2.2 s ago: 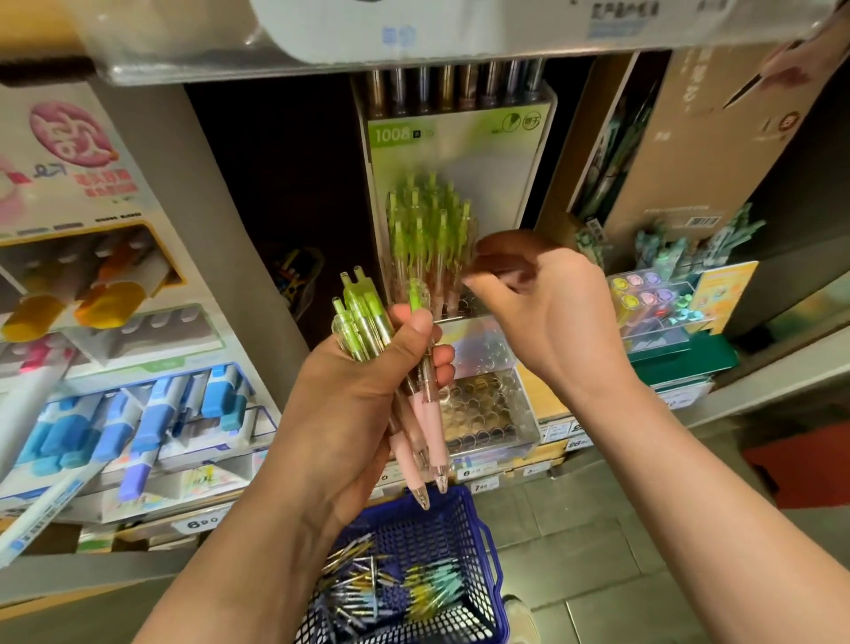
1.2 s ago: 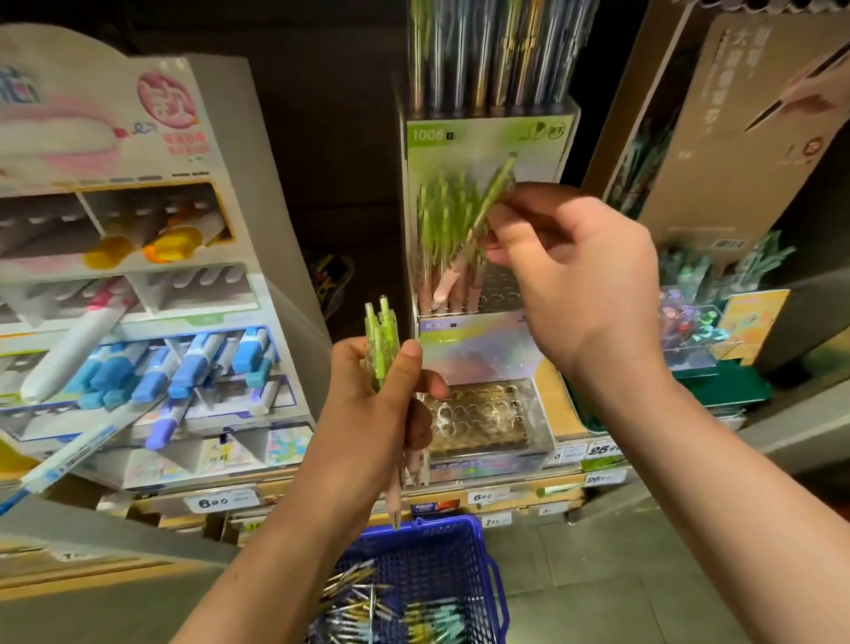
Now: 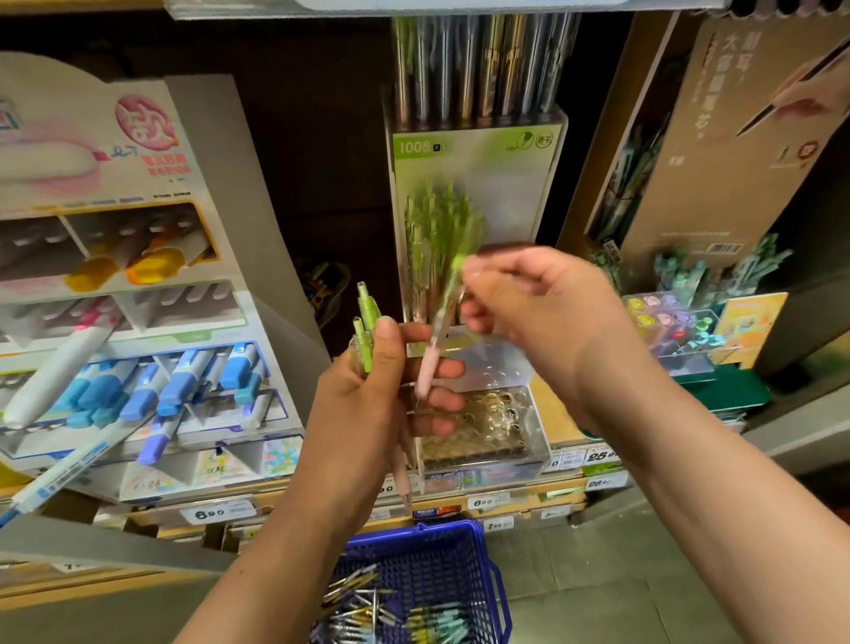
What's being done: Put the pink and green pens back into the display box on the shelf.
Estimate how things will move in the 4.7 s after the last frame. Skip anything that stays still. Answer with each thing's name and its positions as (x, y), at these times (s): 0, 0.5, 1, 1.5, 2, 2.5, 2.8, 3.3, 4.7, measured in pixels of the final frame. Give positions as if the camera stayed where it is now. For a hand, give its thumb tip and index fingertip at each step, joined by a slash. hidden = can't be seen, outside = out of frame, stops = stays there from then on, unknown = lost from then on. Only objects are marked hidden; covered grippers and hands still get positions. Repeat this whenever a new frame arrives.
bunch of pink and green pens: (379, 372) (375, 387) (406, 406) (405, 483) (428, 432) (432, 390) (457, 376) (506, 240) hidden
pink and green pen: (445, 312) (445, 267) hidden hidden hidden hidden hidden hidden hidden
pink and green pen: hidden hidden (435, 353) (510, 254) (467, 274) hidden hidden hidden hidden
left hand: (393, 325)/(444, 342) (393, 351)/(391, 370) (444, 366)/(446, 368) (423, 368)/(443, 415) (427, 395)/(462, 381) (434, 378)/(453, 357) (459, 374)/(466, 361) (433, 384)/(452, 380) (343, 574)/(357, 559)
right hand: (463, 274)/(459, 279) (456, 258)/(449, 248) (444, 313)/(445, 327) (543, 246)/(530, 220) (479, 250)/(473, 244) (459, 325)/(464, 329) (463, 355)/(463, 349) (515, 234)/(519, 222) (475, 558)/(462, 528)

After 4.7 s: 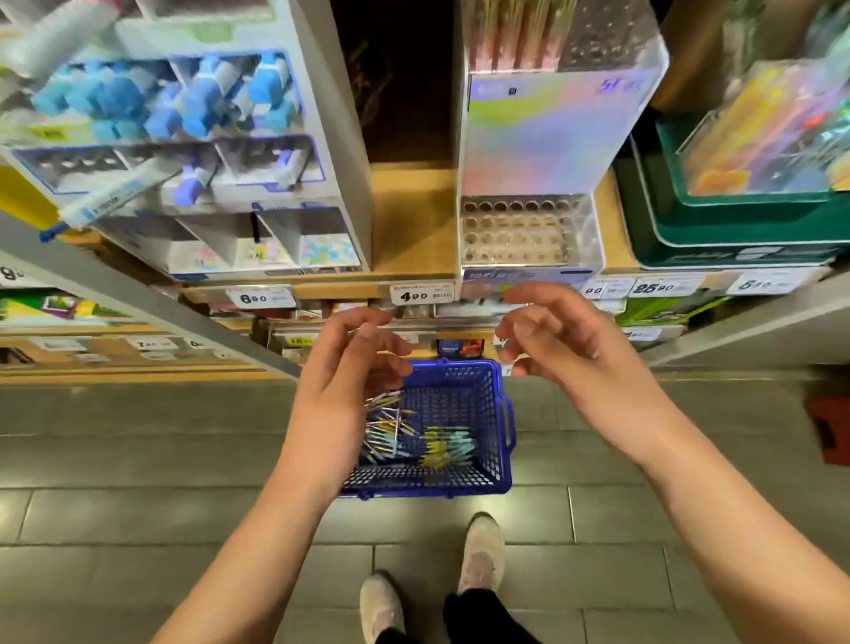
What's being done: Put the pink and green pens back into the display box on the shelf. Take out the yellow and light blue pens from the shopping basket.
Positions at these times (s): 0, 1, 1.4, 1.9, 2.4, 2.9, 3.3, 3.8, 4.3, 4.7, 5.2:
bunch of yellow and light blue pens: hidden hidden hidden (395, 442) (379, 441) (377, 439) (385, 442) (374, 443) stops
left hand: (376, 334)/(390, 329) (402, 430)/(405, 432) (397, 438)/(402, 438) (396, 429)/(400, 424) (380, 425)/(384, 425) (381, 424)/(386, 423) (390, 427)/(397, 429) (378, 425)/(383, 429) (379, 426)/(385, 426) (382, 426)/(389, 428) (388, 436)/(388, 436)
right hand: (508, 333)/(496, 312) (451, 453)/(445, 446) (448, 453)/(446, 454) (400, 439)/(397, 437) (445, 451)/(445, 446) (443, 446)/(445, 447) (385, 441)/(390, 443) (454, 458)/(446, 462) (401, 444)/(398, 442) (391, 437)/(391, 435) (451, 458)/(448, 462)

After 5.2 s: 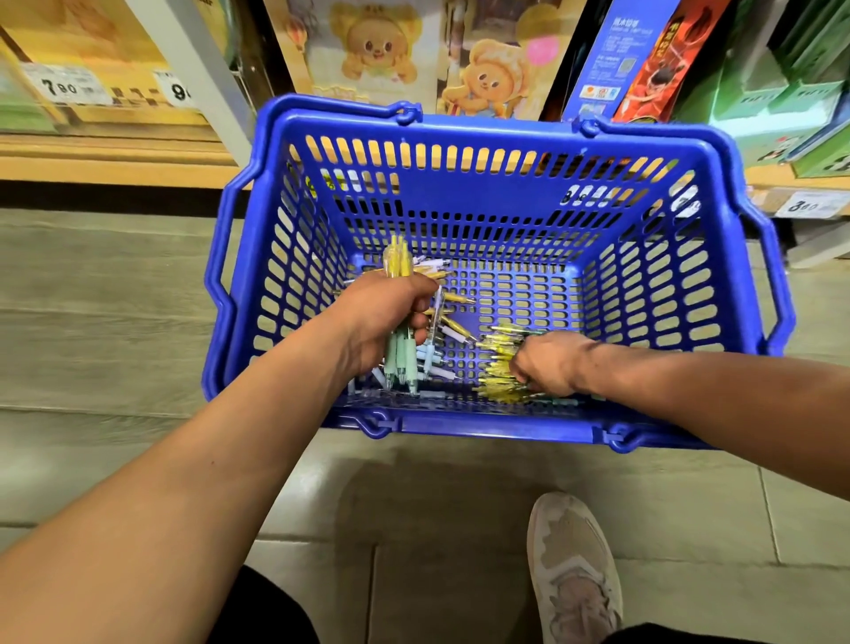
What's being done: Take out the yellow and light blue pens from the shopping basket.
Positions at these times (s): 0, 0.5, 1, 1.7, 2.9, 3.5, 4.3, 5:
bunch of yellow and light blue pens: (400, 313) (390, 316) (393, 316) (410, 312) (426, 313) (408, 315) (425, 316) (422, 315)
left hand: (436, 286)/(433, 291) (420, 286)/(426, 291) (423, 286)/(427, 290) (431, 275)/(418, 271) (439, 280)/(445, 294) (431, 280)/(428, 287) (441, 277)/(443, 291) (447, 265)/(442, 287)
right hand: (542, 374)/(536, 382) (547, 373)/(534, 388) (544, 387)/(523, 394) (464, 343)/(466, 344) (448, 326)/(451, 332) (542, 365)/(545, 363) (438, 322)/(444, 328) (553, 343)/(534, 341)

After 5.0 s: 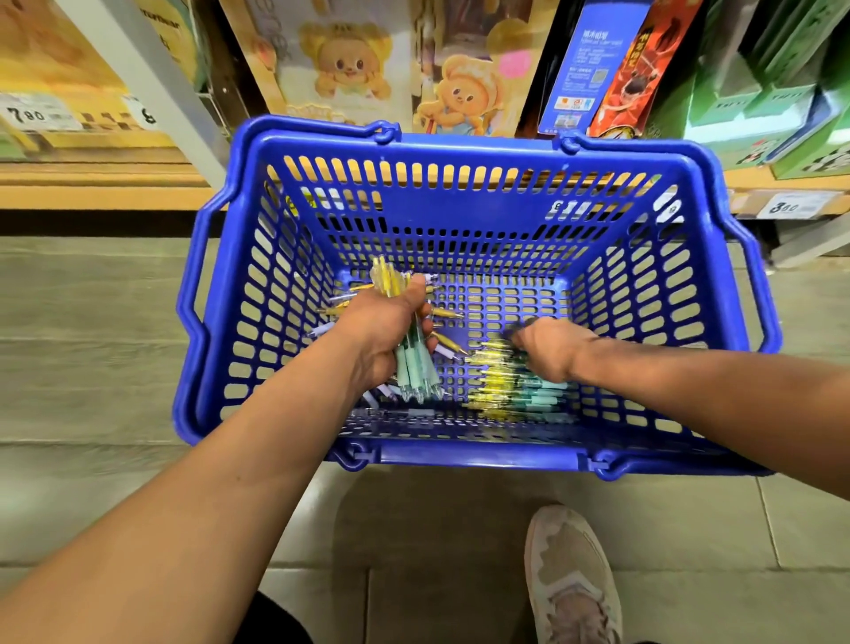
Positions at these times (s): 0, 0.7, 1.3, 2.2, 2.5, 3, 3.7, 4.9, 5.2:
bunch of yellow and light blue pens: (405, 332) (404, 322) (418, 324) (382, 323) (402, 319) (418, 324) (399, 314) (483, 307) hidden
left hand: (428, 281)/(424, 303) (416, 288)/(416, 293) (426, 276)/(424, 296) (405, 288)/(408, 291) (421, 278)/(426, 286) (438, 282)/(431, 297) (422, 280)/(421, 283) (516, 207)/(511, 226) unknown
right hand: (542, 353)/(523, 351) (492, 291)/(489, 291) (424, 301)/(426, 309) (512, 338)/(524, 340) (446, 299)/(452, 307) (448, 315)/(442, 316) (512, 359)/(511, 361) (641, 193)/(626, 205) unknown

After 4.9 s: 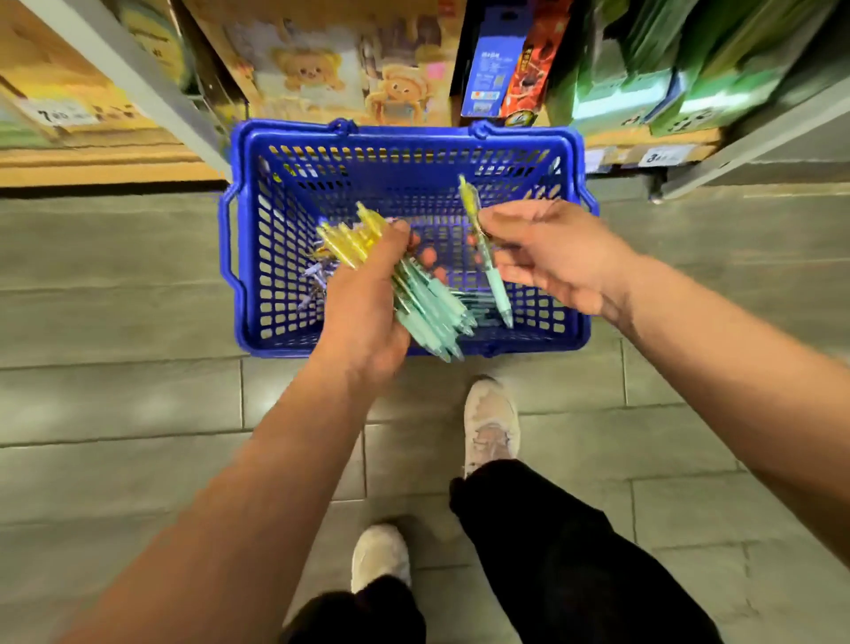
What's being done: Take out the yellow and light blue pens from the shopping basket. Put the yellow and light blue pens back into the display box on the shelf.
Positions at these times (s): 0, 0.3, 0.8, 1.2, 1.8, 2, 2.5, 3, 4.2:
bunch of yellow and light blue pens: (398, 283) (293, 348) hidden hidden hidden hidden hidden hidden hidden
yellow and light blue pen: (485, 250) (511, 294) hidden hidden hidden hidden hidden hidden hidden
left hand: (411, 233)/(412, 239) (332, 189)/(364, 215) unknown
right hand: (476, 220)/(471, 224) (517, 203)/(492, 199) unknown

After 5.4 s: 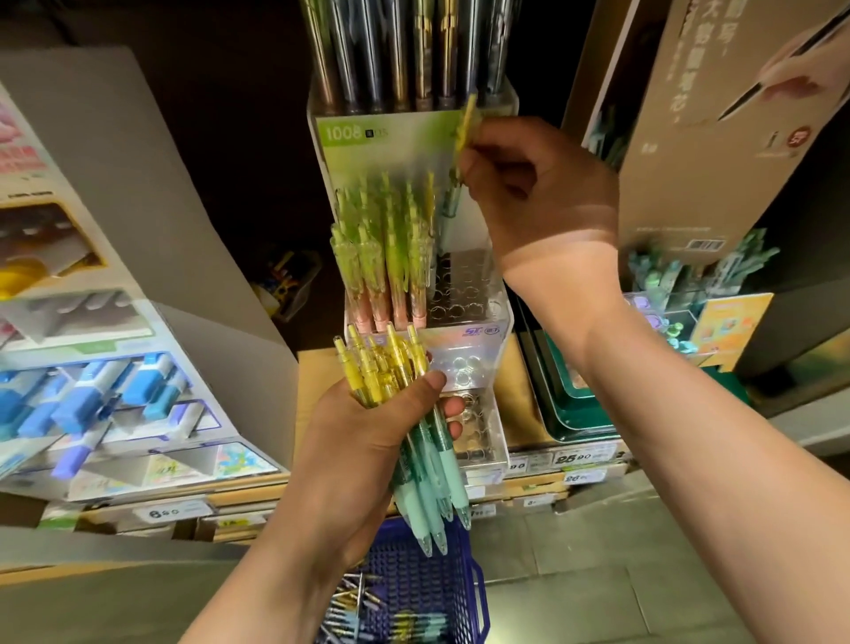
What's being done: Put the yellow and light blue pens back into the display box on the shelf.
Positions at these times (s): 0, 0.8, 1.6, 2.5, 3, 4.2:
bunch of yellow and light blue pens: (408, 432) (409, 411) (400, 413) (407, 418) (418, 416) (414, 446)
yellow and light blue pen: (457, 170) (451, 234) stops
yellow and light blue pen: (441, 425) (446, 395) (506, 185) (470, 232) stops
yellow and light blue pen: hidden hidden hidden (433, 396) (448, 382) (489, 232)
left hand: (436, 383)/(439, 370) (433, 354)/(449, 335) (428, 355)/(429, 357) (436, 363)/(439, 369) (444, 362)/(456, 355) (434, 379)/(450, 363)
right hand: (474, 153)/(467, 135) (432, 333)/(425, 339) (532, 168)/(532, 143) (473, 262)/(470, 253) (449, 342)/(439, 344) (494, 225)/(492, 220)

